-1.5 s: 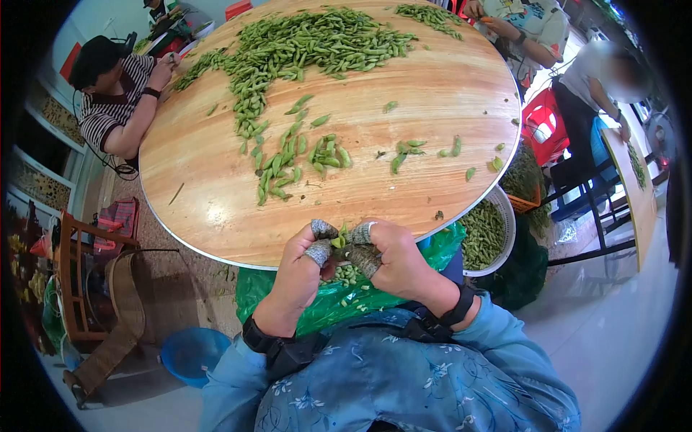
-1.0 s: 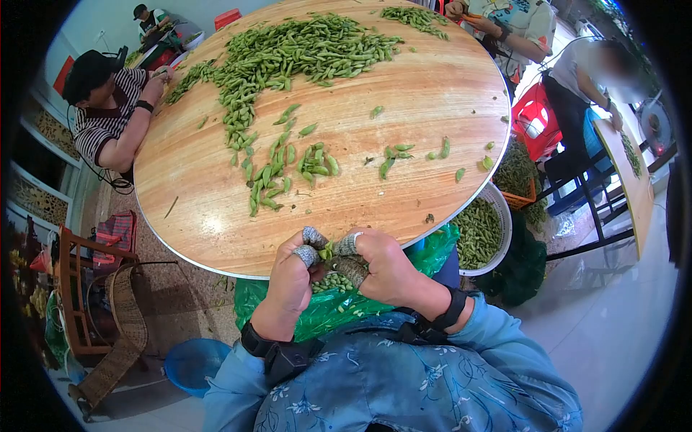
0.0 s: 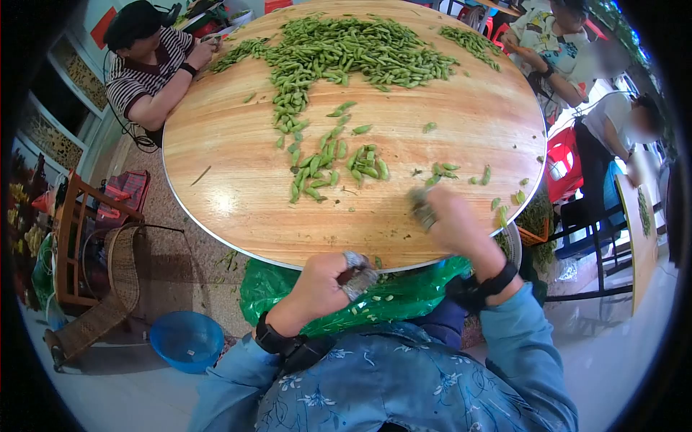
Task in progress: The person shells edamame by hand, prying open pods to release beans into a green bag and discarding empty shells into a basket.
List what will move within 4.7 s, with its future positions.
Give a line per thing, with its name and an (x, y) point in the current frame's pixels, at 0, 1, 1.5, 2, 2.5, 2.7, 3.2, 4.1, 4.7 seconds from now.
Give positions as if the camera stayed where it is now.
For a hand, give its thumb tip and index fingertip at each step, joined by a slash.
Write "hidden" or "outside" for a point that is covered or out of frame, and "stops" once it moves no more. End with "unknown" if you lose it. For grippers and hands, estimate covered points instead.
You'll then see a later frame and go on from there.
bunch of green edamame pods: (400, 73) (400, 73) (400, 73) (400, 73) (400, 73) (401, 73) (370, 97) (336, 146) (335, 173)
left hand: (370, 279)/(368, 265) (316, 231)/(312, 226) stops
right hand: (422, 207)/(417, 192) (470, 277)/(448, 228) (409, 287)/(381, 242) (433, 284)/(416, 236) (401, 80)/(397, 60) (430, 74)/(427, 58) (390, 93)/(372, 81) (360, 128)/(338, 120) (330, 149)/(305, 145)

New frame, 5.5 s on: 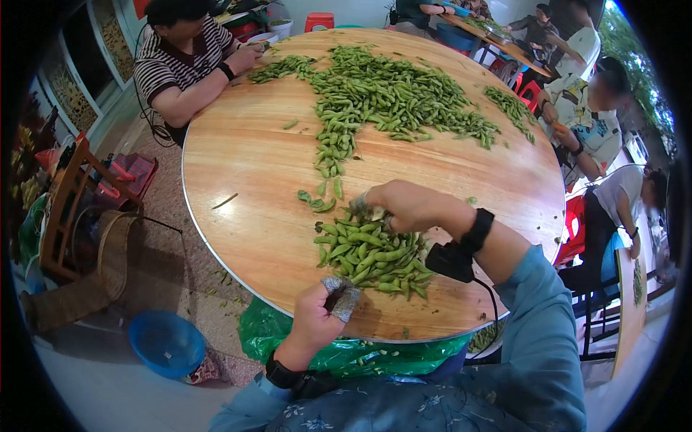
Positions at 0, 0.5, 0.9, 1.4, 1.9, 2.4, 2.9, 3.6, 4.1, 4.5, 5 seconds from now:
green edamame pod: hidden hidden hidden hidden hidden hidden hidden (418, 320) (432, 336) stops
left hand: (353, 296)/(351, 289) (352, 294)/(350, 288) (354, 293)/(352, 287) (358, 296)/(356, 290) (355, 295)/(353, 289) (366, 307)/(364, 298) (416, 306)/(422, 301) (416, 337)/(412, 329) (409, 350)/(413, 342) (401, 350)/(411, 345) (405, 348)/(411, 339)
right hand: (388, 209)/(365, 197) (416, 173)/(404, 159) (462, 223)/(436, 202) (514, 265)/(512, 247) (453, 263)/(447, 247) (447, 263)/(451, 254) (426, 321)/(432, 303) (448, 322)/(441, 311) (449, 345)/(437, 338) (445, 345)/(434, 339) (445, 345)/(432, 342)

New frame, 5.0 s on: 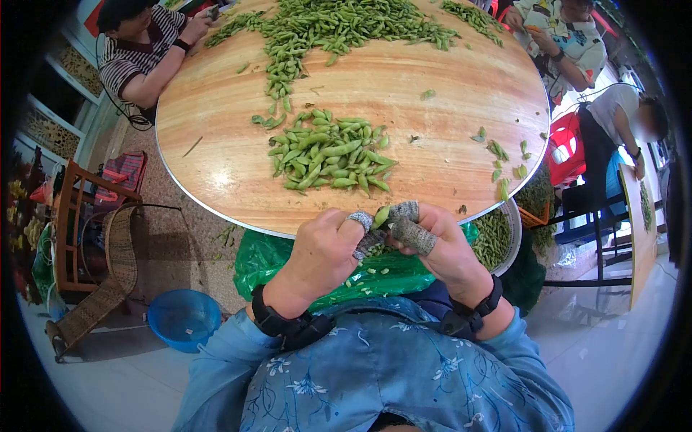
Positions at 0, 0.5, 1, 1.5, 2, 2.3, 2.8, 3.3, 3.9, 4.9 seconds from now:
green edamame pod: (381, 217) (385, 224) (382, 226) (377, 219) (373, 234) (369, 231) (370, 234) (403, 245) hidden hidden
left hand: (362, 241)/(363, 226) (352, 250)/(357, 240) (380, 248)/(373, 235) (360, 224)/(368, 226) (365, 238)/(367, 241) (354, 227)/(364, 222) (371, 238)/(373, 230) (377, 246)/(384, 237) (379, 199)/(373, 191) (365, 230)/(369, 214)
right hand: (399, 227)/(388, 227) (399, 229)/(388, 227) (397, 228)/(386, 222) (393, 225)/(384, 219) (385, 244)/(382, 237) (385, 237)/(385, 234) (383, 245)/(383, 241) (422, 248)/(420, 241) (464, 226)/(460, 215) (406, 212)/(395, 210)

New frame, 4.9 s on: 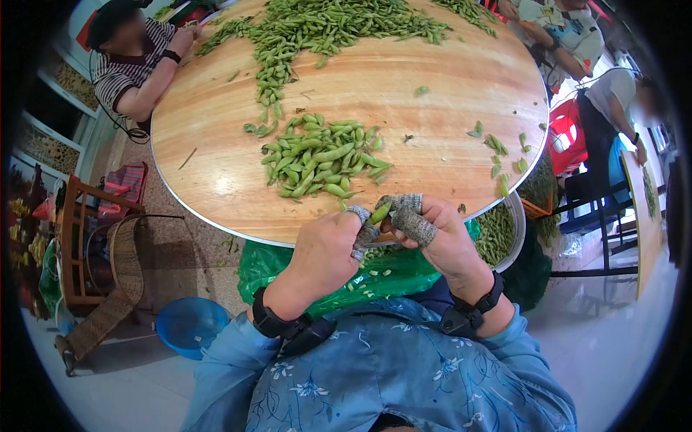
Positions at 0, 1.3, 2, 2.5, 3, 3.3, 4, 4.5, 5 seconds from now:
green edamame pod: (381, 213) (378, 219) (375, 219) (359, 226) (355, 225) (368, 235) hidden hidden hidden
green edamame pod: hidden hidden hidden hidden hidden hidden hidden (370, 208) (372, 223)
left hand: (360, 236)/(363, 220) (366, 225)/(370, 228) (357, 224)/(368, 233) (350, 216)/(363, 227) (359, 236)/(367, 237) (359, 250)/(371, 240) (351, 204)/(339, 193) (366, 216)/(364, 210) (364, 224)/(364, 224)
right hand: (400, 217)/(389, 216) (396, 227)/(380, 217) (377, 231)/(373, 219) (375, 240)/(365, 216) (372, 239)/(367, 230) (381, 238)/(376, 226) (430, 229)/(428, 209) (379, 220)/(373, 204) (387, 227)/(375, 221)

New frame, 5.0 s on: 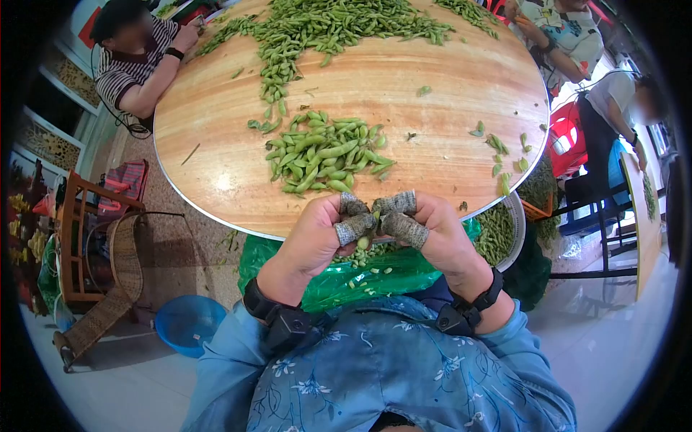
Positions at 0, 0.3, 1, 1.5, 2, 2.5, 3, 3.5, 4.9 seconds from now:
green edamame pod: (376, 217) (375, 221) (372, 226) (381, 216) (379, 219) (373, 223) (393, 205) hidden hidden
left hand: (368, 218)/(368, 219) (368, 222)/(366, 224) (368, 233)/(366, 226) (357, 237)/(362, 220) (370, 237)/(373, 221) (364, 230)/(374, 225) (380, 226)/(380, 214) (377, 224)/(380, 220) (372, 239)/(374, 220)
right hand: (392, 221)/(380, 215) (386, 231)/(377, 219) (378, 236)/(372, 226) (390, 219)/(385, 218) (392, 225)/(388, 215) (385, 245)/(381, 228) (412, 202)/(404, 200) (420, 203)/(409, 198) (393, 228)/(391, 217)

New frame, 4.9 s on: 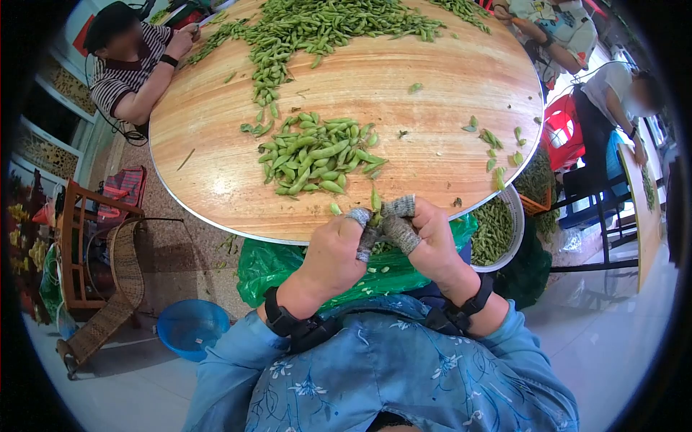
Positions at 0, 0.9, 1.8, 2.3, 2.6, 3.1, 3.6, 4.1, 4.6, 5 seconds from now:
green edamame pod: (375, 207) (359, 227) hidden hidden hidden hidden hidden hidden hidden hidden
green edamame pod: hidden hidden hidden hidden (354, 209) (367, 213) (364, 213) (360, 220) (354, 231) (460, 214)
left hand: (365, 239)/(366, 219) (362, 242)/(366, 239) (361, 257)/(355, 243) (324, 190)/(326, 182) (343, 209)/(348, 192) (358, 222)/(353, 202) (357, 229)/(353, 209) (350, 222)/(350, 220) (351, 244)/(353, 240) (326, 238)/(336, 226)
right hand: (384, 226)/(382, 216) (381, 254)/(373, 239) (544, 208)/(548, 187) (458, 209)/(456, 195) (382, 218)/(369, 204) (380, 220)/(373, 222) (376, 216)/(371, 216) (371, 228)/(369, 221) (365, 243)/(363, 238) (467, 215)/(464, 205)

